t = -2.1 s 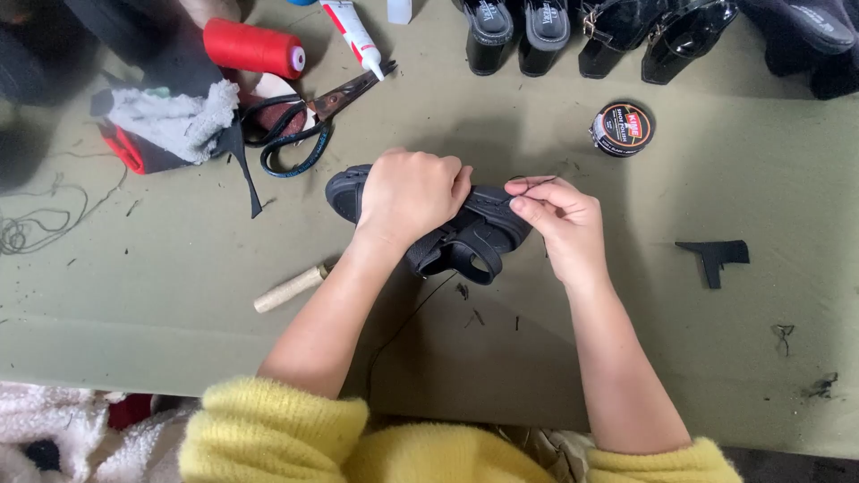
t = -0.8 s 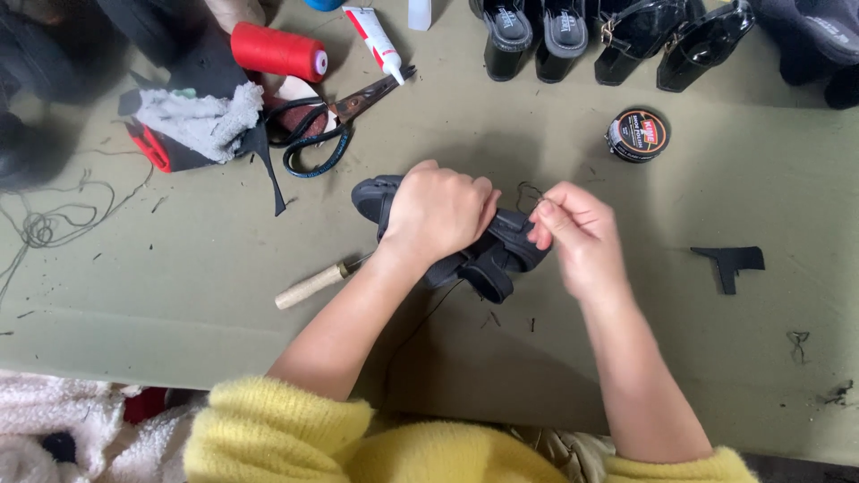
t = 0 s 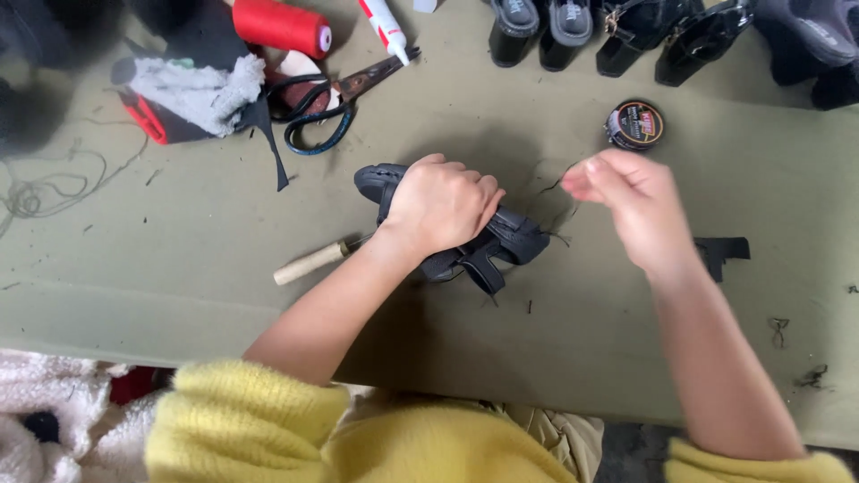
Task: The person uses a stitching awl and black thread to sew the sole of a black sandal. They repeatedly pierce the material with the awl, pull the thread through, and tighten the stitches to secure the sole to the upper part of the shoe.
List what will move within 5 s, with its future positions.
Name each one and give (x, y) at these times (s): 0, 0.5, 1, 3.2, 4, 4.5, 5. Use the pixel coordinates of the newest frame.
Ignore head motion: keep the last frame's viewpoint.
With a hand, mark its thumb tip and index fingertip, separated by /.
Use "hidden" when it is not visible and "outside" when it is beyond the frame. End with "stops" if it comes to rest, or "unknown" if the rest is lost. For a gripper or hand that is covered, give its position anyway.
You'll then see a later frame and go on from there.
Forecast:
black sandal: (470, 246) (470, 238) (470, 238) (473, 235) (476, 224) stops
black sewing thread: (556, 190) (553, 234) (541, 225) (598, 280) (691, 356) stops
left hand: (494, 192)/(474, 200) (493, 185)/(471, 193) (491, 183)/(469, 193) (489, 181)/(469, 194) (498, 172)/(476, 184) stops
right hand: (588, 167)/(572, 178) (567, 239)/(570, 235) (552, 230)/(556, 227) (843, 359)/(847, 338) (534, 227)/(546, 182) (545, 217)/(550, 177) (609, 211)/(585, 228)

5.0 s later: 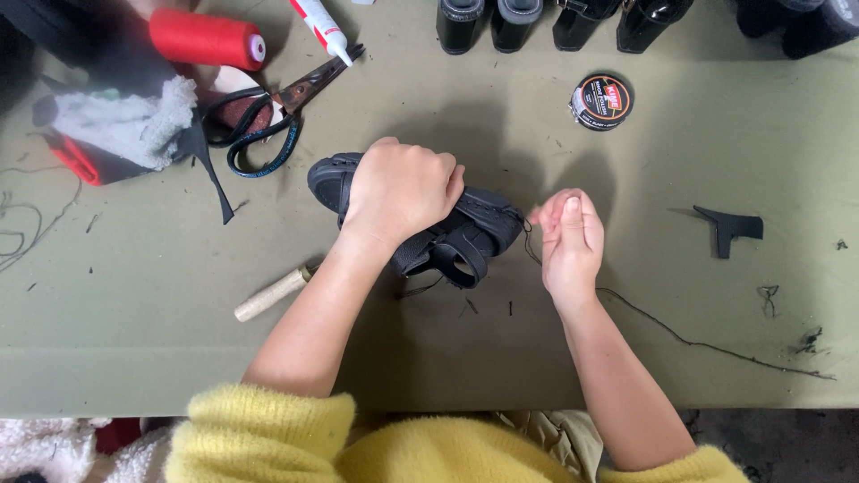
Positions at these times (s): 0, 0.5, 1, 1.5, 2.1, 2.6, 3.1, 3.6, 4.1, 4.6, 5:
black sandal: (432, 232) (433, 231) (431, 222) (412, 217) (413, 211) (413, 210) (407, 225) (407, 225) (407, 223) (408, 216) (409, 210)
black sewing thread: (676, 335) (676, 335) (676, 335) (676, 335) (676, 335) (676, 335) (676, 335) (421, 305) (423, 317) (671, 323) (472, 299)
left hand: (453, 172)/(435, 185) (452, 172)/(435, 186) (434, 151)/(450, 147) (429, 273)/(441, 268) (460, 287)/(455, 252) (463, 266)/(455, 267) (451, 307)/(438, 327) (447, 346)/(430, 361) (439, 372)/(430, 382) (472, 380)/(466, 387) (485, 362)/(460, 377)
right hand: (577, 201)/(554, 221) (508, 247)/(526, 195) (473, 260)/(487, 196) (467, 263)/(481, 205) (467, 256)/(485, 218) (471, 258)/(490, 217) (466, 257)/(482, 215) (464, 252)/(481, 221) (463, 252)/(480, 222) (465, 245)/(487, 224) (464, 242)/(486, 226)

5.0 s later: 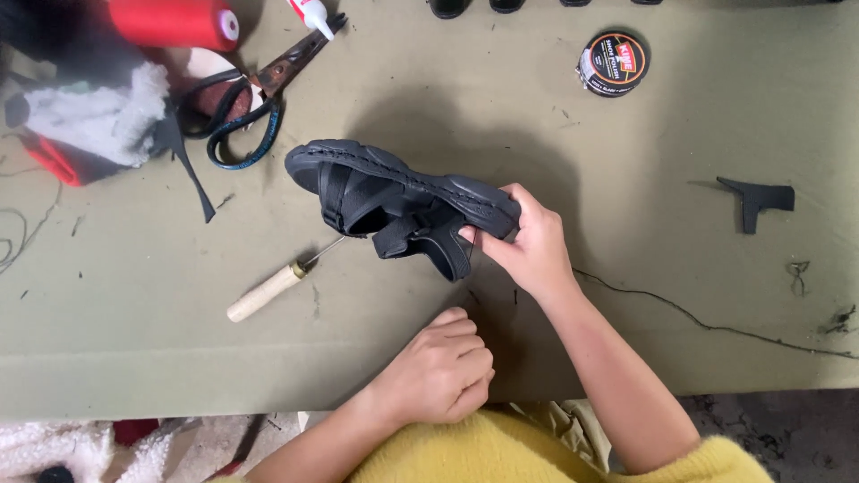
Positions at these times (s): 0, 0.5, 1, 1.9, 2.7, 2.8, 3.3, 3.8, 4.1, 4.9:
black sandal: (405, 199) (400, 212) (407, 222) (407, 216) (416, 212) (415, 213) (425, 191) (423, 209) stops
wooden-handled stitching awl: (272, 287) (272, 287) (272, 287) (272, 287) (272, 287) (272, 287) (272, 287) (270, 279) (261, 269) (265, 269)
black sewing thread: (475, 295) (463, 309) (446, 318) (440, 309) (420, 312) (417, 315) (428, 350) (526, 227) (623, 194) (637, 216)
left hand: (490, 363)/(464, 379) (476, 387)/(460, 403) (453, 383)/(446, 389) (415, 347)/(436, 345) (338, 367)/(361, 356) (329, 377)/(355, 367) (327, 417)/(369, 419) (300, 315)/(289, 279) (273, 311)/(273, 276) (271, 304)/(278, 274)
right hand: (465, 231)/(489, 213) (460, 247)/(480, 212) (464, 248)/(474, 200) (463, 244)/(475, 201) (472, 235)/(482, 186) (471, 237)/(482, 186) (489, 228)/(504, 197) (531, 234)/(523, 224) (761, 201)/(772, 175) (539, 242)/(534, 254)

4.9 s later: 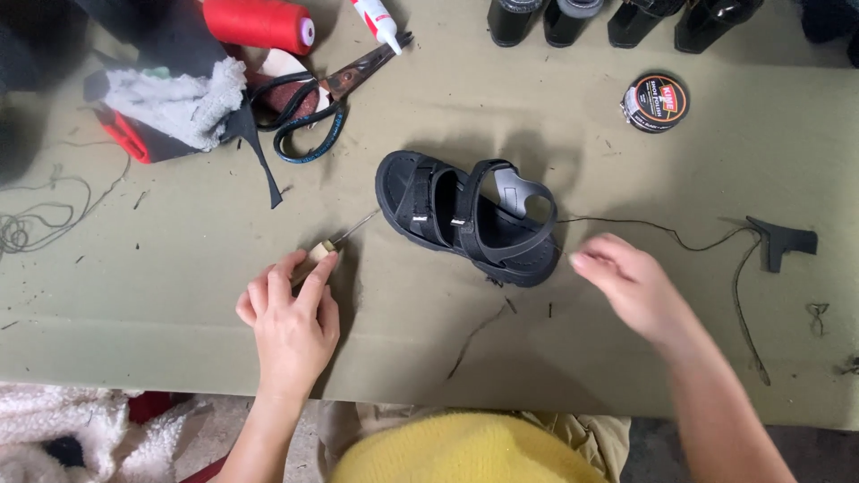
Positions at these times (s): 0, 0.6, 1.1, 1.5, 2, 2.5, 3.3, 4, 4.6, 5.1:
wooden-handled stitching awl: (314, 256) (305, 252) (300, 250) (302, 246) (301, 247) (301, 248) (287, 274) (449, 330) (439, 305) (472, 272)
black sewing thread: (678, 239) (429, 306) (668, 235) stops
left hand: (319, 289)/(331, 261) (315, 289)/(324, 252) (316, 286)/(312, 245) (319, 284)/(313, 242) (319, 284)/(313, 241) (316, 284)/(313, 242) (281, 289)/(272, 272) (452, 351)/(439, 314) (438, 324)/(432, 286) (457, 277)/(442, 267)
right hand: (581, 255)/(573, 267) (350, 388)/(358, 391) (486, 200)/(485, 193) (457, 219)/(475, 194) (466, 225)/(473, 201) (536, 201)/(526, 197) (545, 297)/(540, 282) (554, 232)/(539, 243) (488, 260)/(514, 245) (503, 260)/(473, 236)

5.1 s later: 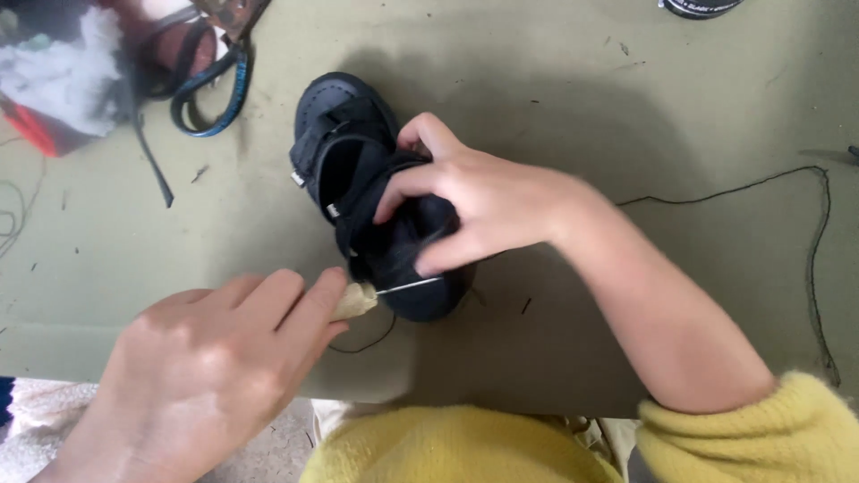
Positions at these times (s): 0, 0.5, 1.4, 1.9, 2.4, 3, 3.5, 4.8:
black sandal: (376, 199) (385, 183) (385, 175) (386, 171) (388, 172) (390, 174) (386, 186) (378, 245)
wooden-handled stitching awl: (354, 301) (333, 310) (337, 198) (328, 293) (344, 284) (369, 272) (368, 287) (351, 350)
left hand: (338, 306)/(315, 295) (335, 316)/(318, 287) (360, 219)/(338, 199) (326, 315)/(309, 292) (342, 294)/(301, 299) (358, 283)/(318, 287) (368, 303)/(326, 308) (349, 371)/(317, 344)
right hand: (426, 260)/(391, 226) (423, 242)/(356, 146) (389, 215)/(376, 160) (396, 214)/(385, 173) (397, 212)/(389, 175) (396, 210)/(384, 175) (468, 139)/(460, 82) (427, 334)/(437, 261)

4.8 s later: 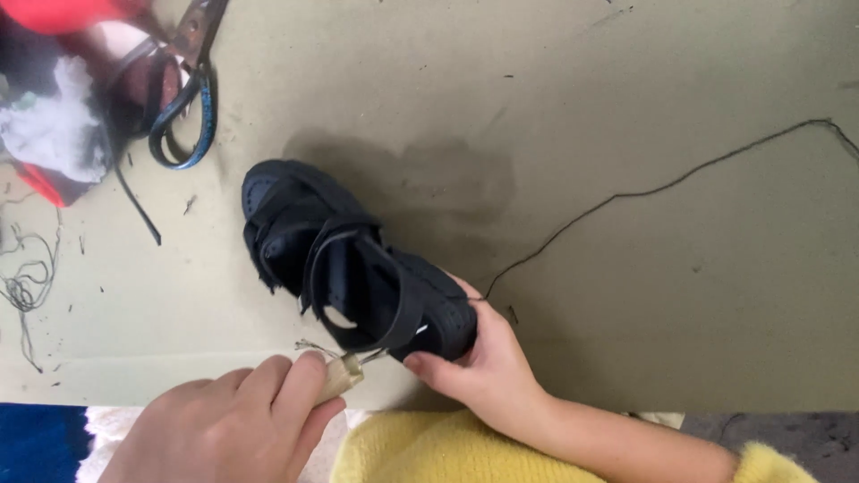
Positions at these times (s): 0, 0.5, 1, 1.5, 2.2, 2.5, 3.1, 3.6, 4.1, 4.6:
wooden-handled stitching awl: (338, 377) (353, 375) (363, 370) (364, 372) (366, 378) (366, 375) (360, 373) (352, 390) (369, 372) (375, 369)
left hand: (337, 400)/(302, 375) (359, 388)/(309, 384) (374, 377)/(318, 385) (373, 382)/(321, 382) (376, 396)/(326, 383) (376, 395)/(329, 383) (368, 392)/(328, 376) (368, 396)/(357, 379) (381, 392)/(341, 370) (388, 388)/(346, 371)
right hand: (409, 356)/(419, 272) (428, 337)/(427, 271) (423, 343)/(429, 277) (421, 337)/(430, 272) (421, 338)/(429, 276) (421, 335)/(429, 273) (428, 323)/(435, 261) (418, 331)/(415, 269) (432, 325)/(424, 273) (431, 321)/(424, 271)

